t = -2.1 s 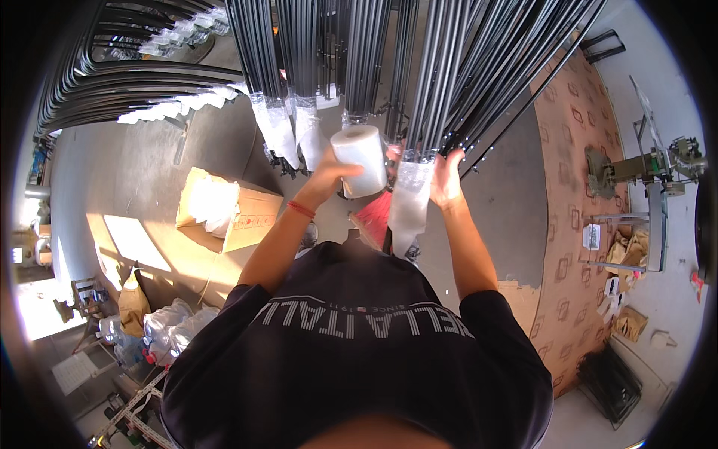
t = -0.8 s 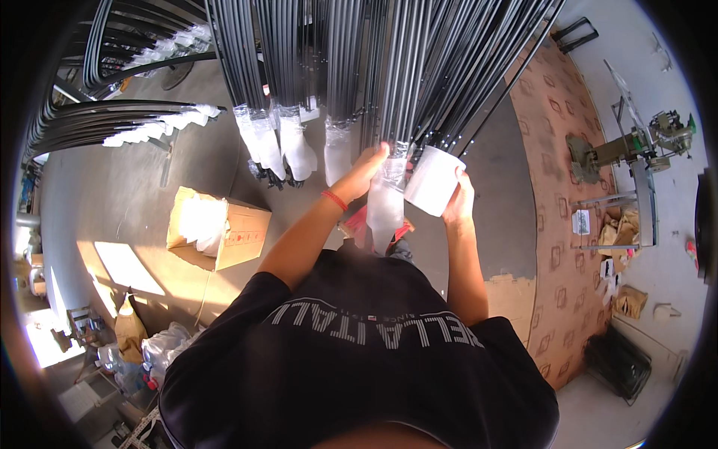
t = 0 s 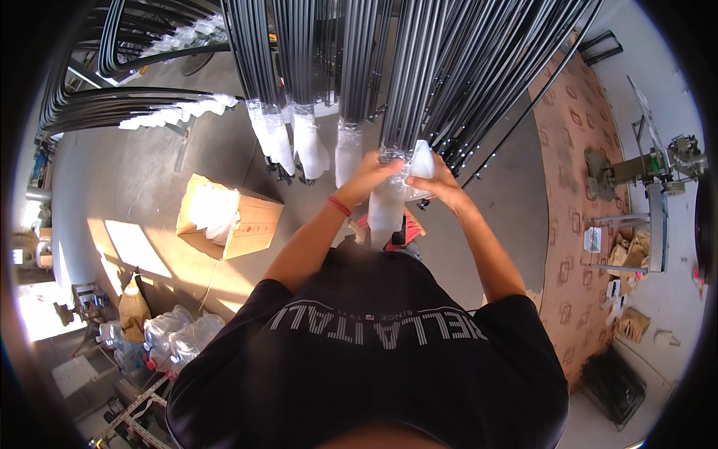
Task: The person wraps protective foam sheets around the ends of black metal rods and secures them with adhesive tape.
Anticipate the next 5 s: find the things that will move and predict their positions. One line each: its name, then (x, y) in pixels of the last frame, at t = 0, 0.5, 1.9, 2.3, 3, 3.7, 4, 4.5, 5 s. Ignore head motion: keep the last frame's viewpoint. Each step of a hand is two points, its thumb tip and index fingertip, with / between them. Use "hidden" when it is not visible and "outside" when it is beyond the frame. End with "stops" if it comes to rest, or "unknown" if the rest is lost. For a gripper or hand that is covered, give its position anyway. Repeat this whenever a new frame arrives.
roll of clear wrapping tape: (422, 163) hidden (439, 171) (401, 237) (380, 238) (386, 232) stops
bundle of black metal rods: (406, 95) (405, 92) (398, 117) (366, 124) (309, 85) (415, 39) outside outside (364, 60)
left hand: (402, 161)/(404, 158) (399, 171)/(404, 159) (376, 136)/(397, 150) (380, 175)/(389, 169) (367, 186)/(362, 166) (394, 86)/(397, 87) (409, 46)/(413, 43) (358, 26)/(362, 22) (305, 37)/(294, 20)
right hand: (409, 181)/(426, 154) (396, 143)/(407, 132) (464, 183)/(433, 156) (415, 235)/(402, 233) (385, 225)/(379, 228) (412, 60)/(410, 49) outside outside outside

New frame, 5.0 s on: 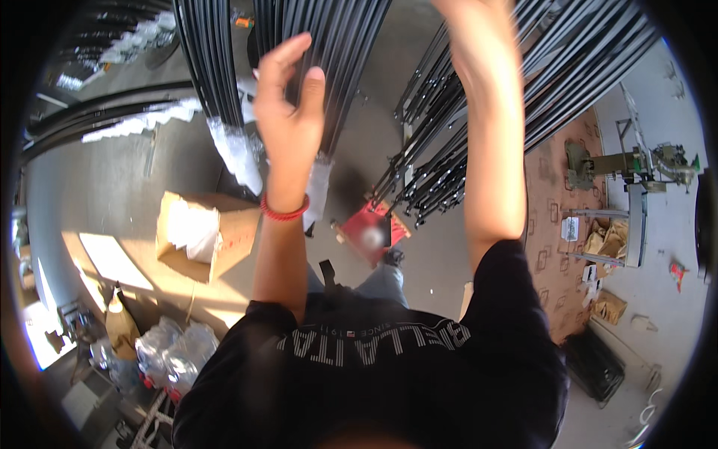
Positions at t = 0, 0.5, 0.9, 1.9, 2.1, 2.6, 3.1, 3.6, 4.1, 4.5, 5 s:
white foam sheet: hidden hidden hidden (209, 231) (189, 226) (255, 228) (454, 232) (436, 162) (433, 180) (436, 187) (435, 225)
bundle of black metal rods: hidden hidden hidden hidden hidden hidden (499, 34) (509, 34) (538, 46) (505, 32) (459, 97)
left hand: (322, 70)/(306, 40) (174, 424)/(103, 379) (102, 292)/(94, 267) (222, 228)/(225, 228) (204, 242)/(209, 236) (201, 217)/(217, 194) (467, 82)/(454, 47) (480, 88)/(482, 85) (530, 100)/(531, 89) (501, 70)/(503, 65) (454, 138)/(459, 138)
right hand: outside (619, 302)/(644, 273) (177, 170)/(160, 132) (232, 225)/(233, 226) (218, 233)/(217, 225) (287, 229)/(287, 219) (477, 205)/(474, 203) (464, 146)/(460, 145) (459, 153)/(455, 163) (434, 136)/(431, 148) (426, 185)/(420, 189)

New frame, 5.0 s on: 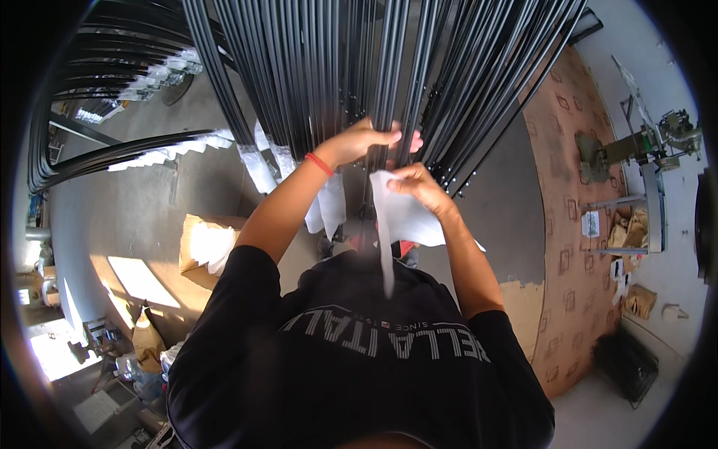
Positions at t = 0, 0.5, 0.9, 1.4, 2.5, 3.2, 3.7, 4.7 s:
white foam sheet: (404, 219) (390, 248) (396, 258) (396, 292) (402, 324) (400, 322) (391, 316) (380, 303)
bundle of black metal rods: (395, 95) (410, 136) (409, 147) (401, 186) (389, 242) (399, 237) (393, 231) (382, 212)
left hand: (401, 133)/(413, 133) (409, 198)/(418, 192) (410, 201)/(420, 196) (386, 232)/(409, 227) (374, 263)/(363, 254) (363, 252)/(373, 266) (385, 260)/(402, 256) (364, 283)/(394, 251)
right hand: (388, 182)/(387, 187) (396, 235)/(395, 235) (393, 239)/(395, 236) (395, 275)/(397, 269) (398, 298)/(390, 285) (401, 302)/(393, 283) (391, 290)/(386, 280) (383, 276)/(393, 274)

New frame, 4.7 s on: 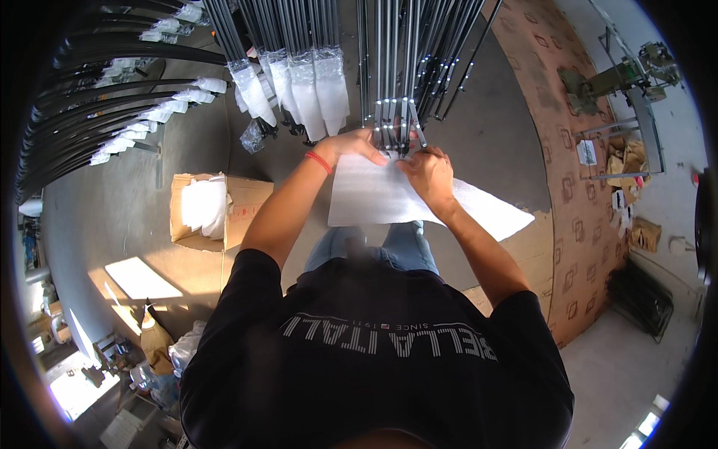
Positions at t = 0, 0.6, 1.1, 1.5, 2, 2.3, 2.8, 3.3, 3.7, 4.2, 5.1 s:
white foam sheet: (404, 195) (391, 194) (370, 193) (383, 189) (366, 195) (367, 196) (375, 189) (377, 188) (370, 187) (376, 180) (395, 153)
bundle of black metal rods: (393, 79) (382, 80) (387, 74) (380, 81) (376, 82) (377, 79) (375, 75) (376, 69) (379, 66) (380, 59) (385, 64)
left hand: (384, 165)/(409, 132) (376, 157)/(392, 128) (372, 157)/(399, 128) (370, 165)/(387, 135) (361, 162)/(382, 131) (362, 158)/(380, 134) (360, 152)/(368, 131) (367, 149)/(371, 125) (358, 149)/(370, 134) (356, 128)/(360, 122) (360, 109)/(366, 102)
right hand: (402, 163)/(412, 160) (398, 170)/(400, 165) (369, 175)/(365, 167) (377, 164)/(394, 139) (397, 150)/(401, 146) (394, 139)/(398, 137) (394, 141)/(388, 132) (396, 144)/(386, 138) (394, 137)/(385, 132) (397, 137)/(389, 132) (404, 108)/(409, 111)

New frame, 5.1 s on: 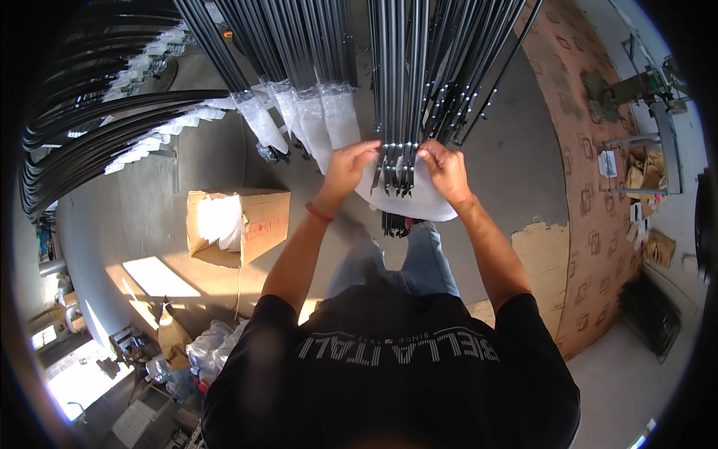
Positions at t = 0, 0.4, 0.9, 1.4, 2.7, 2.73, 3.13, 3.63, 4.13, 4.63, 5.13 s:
white foam sheet: (406, 200) (400, 207) (401, 214) (410, 214) (418, 200) (418, 200) (428, 186) (404, 208) (406, 202) (412, 214) (414, 209)
bundle of black metal rods: (397, 99) (394, 99) (396, 92) (395, 86) (399, 97) (400, 97) (396, 88) (398, 83) (403, 88) (414, 87) (416, 90)
left hand: (370, 152)/(377, 142) (369, 155)/(372, 151) (376, 164)/(365, 171) (374, 164)/(372, 179) (411, 177)/(411, 160) (411, 177)/(410, 161) (410, 176)/(409, 158) (402, 176)/(389, 158) (362, 161)/(358, 143) (417, 161)/(419, 173) (401, 159)/(407, 166)
right hand: (418, 150)/(423, 152) (417, 144)/(416, 149) (412, 160)/(412, 160) (405, 182)/(405, 146) (436, 167)/(442, 159) (438, 167)/(444, 158) (409, 214)/(420, 193) (404, 189)/(396, 159) (408, 188)/(401, 157) (418, 184)/(415, 158) (424, 184)/(418, 159)

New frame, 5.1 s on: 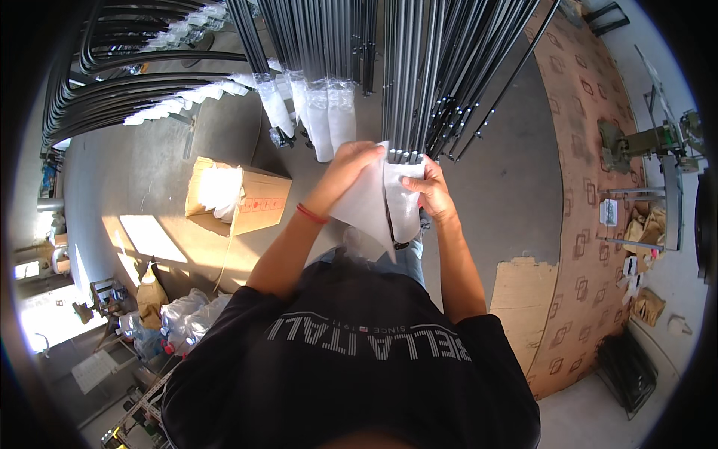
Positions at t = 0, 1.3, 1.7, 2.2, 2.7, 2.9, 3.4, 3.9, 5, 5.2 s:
roll of clear wrapping tape: hidden hidden hidden hidden hidden hidden hidden (391, 200) (426, 159) (414, 159)
white foam sheet: (387, 200) (417, 188) (396, 184) (386, 181) (387, 179) (386, 174) (382, 172) (371, 162) (389, 189) (378, 193)
bundle of black metal rods: (409, 95) (404, 85) (409, 83) (402, 84) (401, 93) (399, 92) (392, 103) (357, 97) (421, 53) (425, 44)
left hand: (382, 151)/(386, 159) (417, 158)/(415, 152) (381, 143)/(393, 150) (376, 145)/(373, 142) (378, 145)/(381, 145) (375, 144)/(373, 147) (359, 136)/(365, 145) (357, 144)/(349, 135) (387, 142)/(390, 138) (391, 151)/(394, 141)
right hand: (402, 179)/(401, 157) (448, 155)/(443, 159) (393, 146)/(387, 144) (368, 151)/(363, 151) (398, 156)/(396, 149) (380, 177)/(386, 162) (374, 173)/(380, 162) (396, 215)/(396, 215) (446, 186)/(411, 172) (429, 183)/(398, 166)

